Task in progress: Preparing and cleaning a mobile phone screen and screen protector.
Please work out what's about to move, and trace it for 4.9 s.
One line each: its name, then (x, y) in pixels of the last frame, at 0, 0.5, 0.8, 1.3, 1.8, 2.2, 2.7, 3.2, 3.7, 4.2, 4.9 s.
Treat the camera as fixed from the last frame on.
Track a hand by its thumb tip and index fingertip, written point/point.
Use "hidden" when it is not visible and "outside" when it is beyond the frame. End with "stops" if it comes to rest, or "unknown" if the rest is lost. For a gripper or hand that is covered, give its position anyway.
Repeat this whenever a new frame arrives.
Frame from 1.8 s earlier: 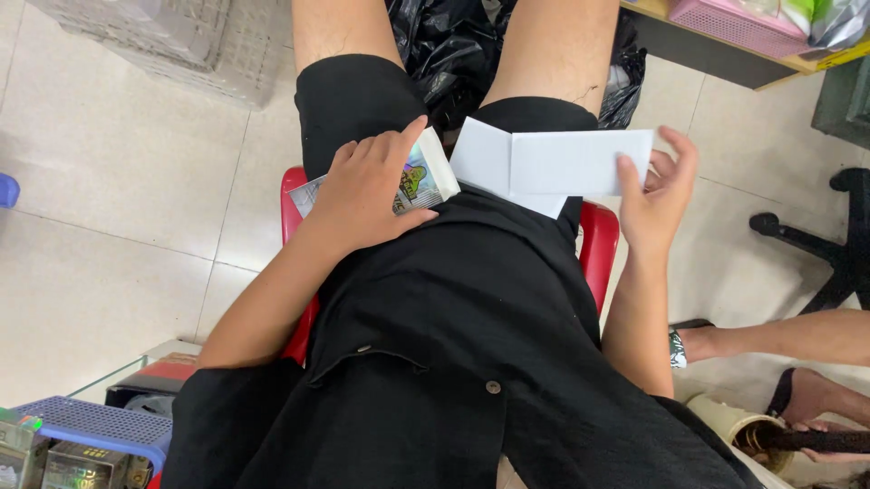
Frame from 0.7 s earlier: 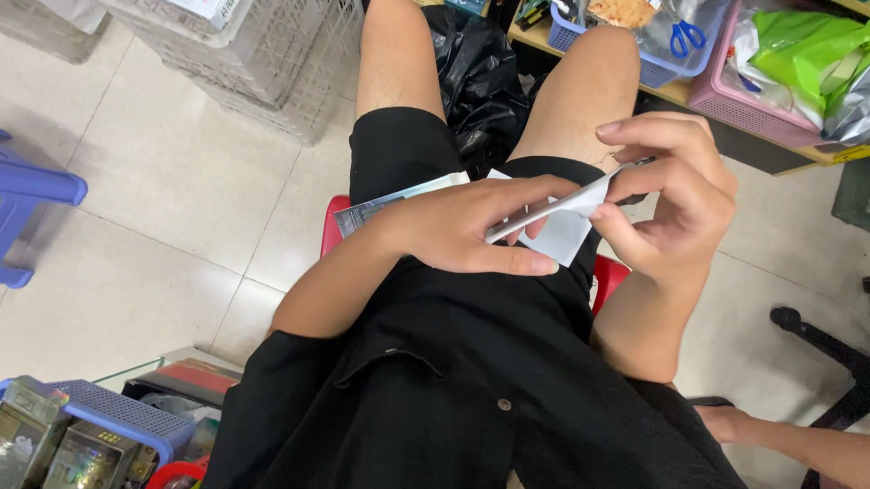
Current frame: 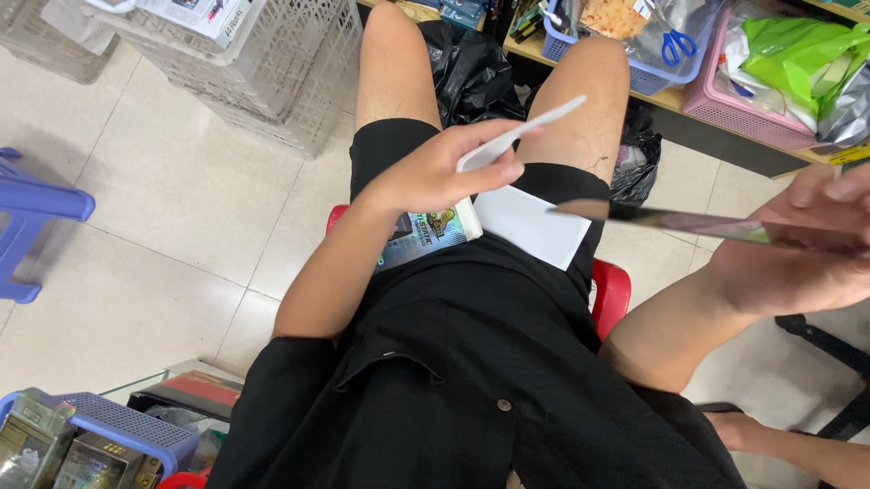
white protective sleeve: (519, 133) (563, 186) (473, 61) (447, 60) (515, 107) (556, 173) (526, 172) (526, 172) (519, 180) (512, 178) (522, 162)
black glass screen protector: (720, 228) (576, 193) (511, 115) (502, 98) (548, 159) (603, 174) (725, 175) (690, 152) (682, 143) (595, 147) hidden
left hand: (517, 194)/(543, 152) (520, 227)/(587, 205) (460, 107)/(547, 137) (440, 103)/(513, 121) (504, 144)/(566, 157) (543, 204)/(571, 168) (524, 180)/(527, 152) (521, 177)/(522, 143) (525, 171)/(528, 148) (519, 162)/(525, 144) (521, 151)/(528, 131)
right hand: (862, 260)/(830, 213) (654, 172)/(666, 143) (484, 280)/(474, 215) (473, 283)/(442, 203) (597, 196)/(555, 98) (615, 166)/(639, 132) (853, 194)/outside (762, 164)/(842, 136) (743, 146)/(828, 126) (645, 169)/(669, 130) (528, 193)/(542, 137)

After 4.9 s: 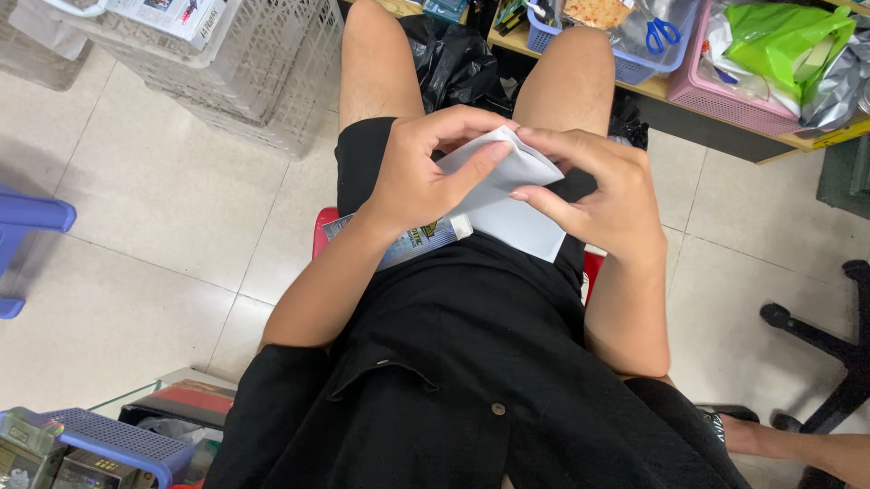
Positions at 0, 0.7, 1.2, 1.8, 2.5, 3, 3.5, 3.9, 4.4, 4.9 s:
holographic screen protector box labeled 15 PROMAX: (408, 239) (414, 225) (414, 208) (406, 220) (447, 239) (432, 232) (422, 229) (402, 227) stops
white protective sleeve: (506, 160) (544, 171) (596, 201) (525, 245) (458, 240) hidden hidden hidden hidden hidden
white protective sleeve: (517, 224) (517, 224) (517, 224) (517, 224) (517, 224) (529, 215) (546, 199) (555, 177) (520, 209) (506, 261)
left hand: (504, 149)/(509, 129) (449, 257)/(452, 194) (438, 237)/(412, 163) (447, 248)/(428, 182) (449, 271)/(435, 198) (463, 264)/(461, 183) (466, 221)/(452, 150) (443, 173)/(455, 165) (414, 246)/(472, 195) (479, 296)/(527, 256)
right hand: (513, 191)/(524, 135) (575, 167)/(592, 165) (643, 220)/(697, 188) (557, 260)/(590, 242) (548, 223)/(585, 178) (564, 217)/(581, 192) (606, 212)/(630, 196) (642, 157)/(697, 141) (604, 169)/(624, 153) (538, 249)/(528, 241)

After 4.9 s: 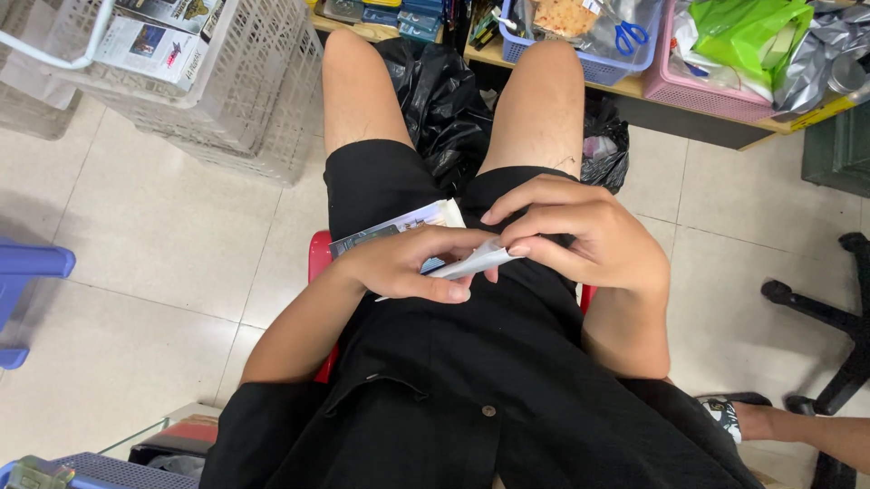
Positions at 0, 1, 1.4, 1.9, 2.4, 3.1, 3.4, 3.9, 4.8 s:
white protective sleeve: (476, 259) (455, 253) (410, 240) (295, 176) (314, 170) (353, 184) (352, 202) (406, 212) (419, 215)
black glass screen protector: hidden (508, 248) (489, 233) (414, 172) (414, 171) (438, 193) (486, 192) (663, 175) (514, 174)
left hand: (463, 299)/(507, 257) (475, 270)/(525, 235) (442, 256)/(511, 219) (366, 177)/(448, 156) (382, 170)/(434, 164) (414, 186)/(470, 198) (430, 206)/(452, 183) (444, 218)/(445, 195) (453, 209)/(457, 192)
right hand: (515, 249)/(504, 242) (541, 195)/(536, 188) (539, 208)/(532, 134) (415, 329)/(387, 279) (441, 287)/(390, 209) (463, 128)/(416, 64) (499, 198)/(514, 160) (757, 199)/(845, 168) (545, 182)/(591, 151)

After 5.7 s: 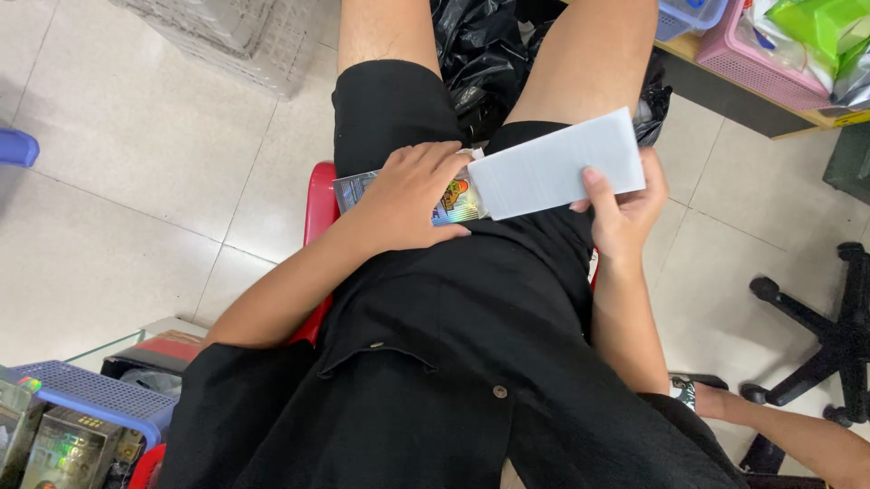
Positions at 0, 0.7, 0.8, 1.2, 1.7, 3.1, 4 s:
holographic screen protector box labeled 15 PROMAX: (428, 194) (430, 205) (428, 202) (425, 193) (429, 198) (460, 205) (459, 201)
white protective sleeve: (557, 166) (570, 195) (568, 198) (555, 219) (544, 229) (496, 202) hidden
left hand: (465, 230)/(469, 156) (471, 256)/(459, 170) (468, 258)/(451, 167) (479, 236)/(433, 163) (485, 248)/(458, 161) (486, 252)/(485, 170) (492, 245)/(489, 159)
right hand: (590, 164)/(606, 165) (591, 227)/(607, 188) (592, 228)/(604, 190) (581, 250)/(589, 207) (563, 248)/(558, 214) (498, 228)/(517, 194) (489, 238)/(501, 185)

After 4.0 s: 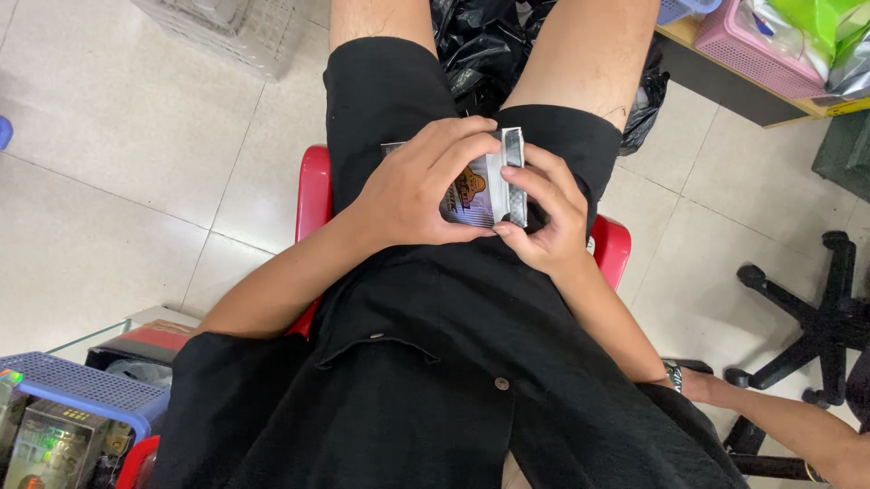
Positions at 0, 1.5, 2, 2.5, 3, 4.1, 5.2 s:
holographic screen protector box labeled 15 PROMAX: (465, 183) (453, 183) (454, 186) (458, 186) (457, 187) (456, 179) (474, 128)
left hand: (495, 230)/(497, 141) (495, 242)/(497, 207) (497, 238)/(495, 201) (499, 240)/(501, 203) (494, 242)/(497, 200) (496, 233)/(494, 215) (497, 174)/(499, 104)
right hand: (493, 223)/(507, 168) (506, 201)/(519, 174) (519, 197)/(520, 177) (518, 195)/(525, 164) (521, 195)/(531, 168) (500, 216)/(515, 152) (501, 206)/(535, 102)

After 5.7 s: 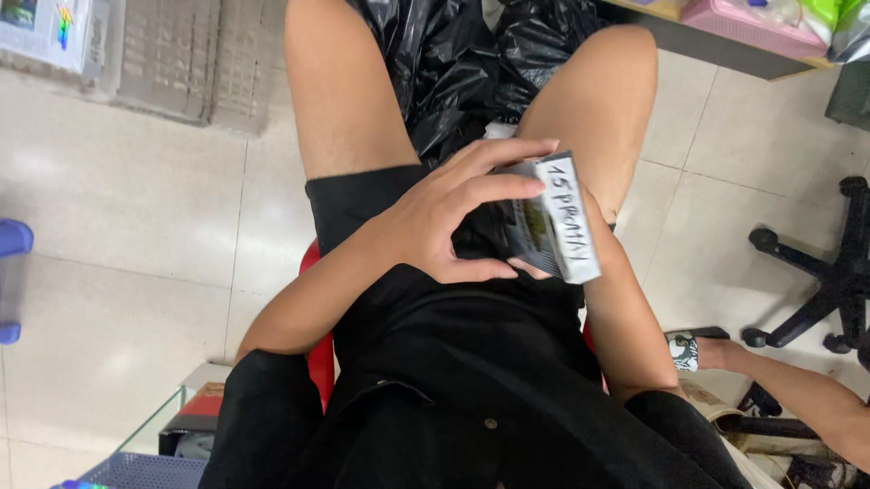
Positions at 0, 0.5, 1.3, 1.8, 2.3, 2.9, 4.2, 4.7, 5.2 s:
holographic screen protector box labeled 15 PROMAX: (546, 217) (564, 61) outside outside hidden hidden hidden hidden hidden
dark antistatic screen protector box: hidden hidden outside outside outside hidden outside (309, 191) (439, 331)
left hand: (512, 279)/(530, 192) (524, 57)/(543, 3) outside outside (516, 5)/outside outside outside (294, 138)/(311, 102) (456, 322)/(441, 273)
right hand: (509, 259)/(529, 169) (578, 114)/(582, 65) outside outside outside outside (345, 54)/outside (434, 107)/(392, 78) (481, 304)/(472, 273)

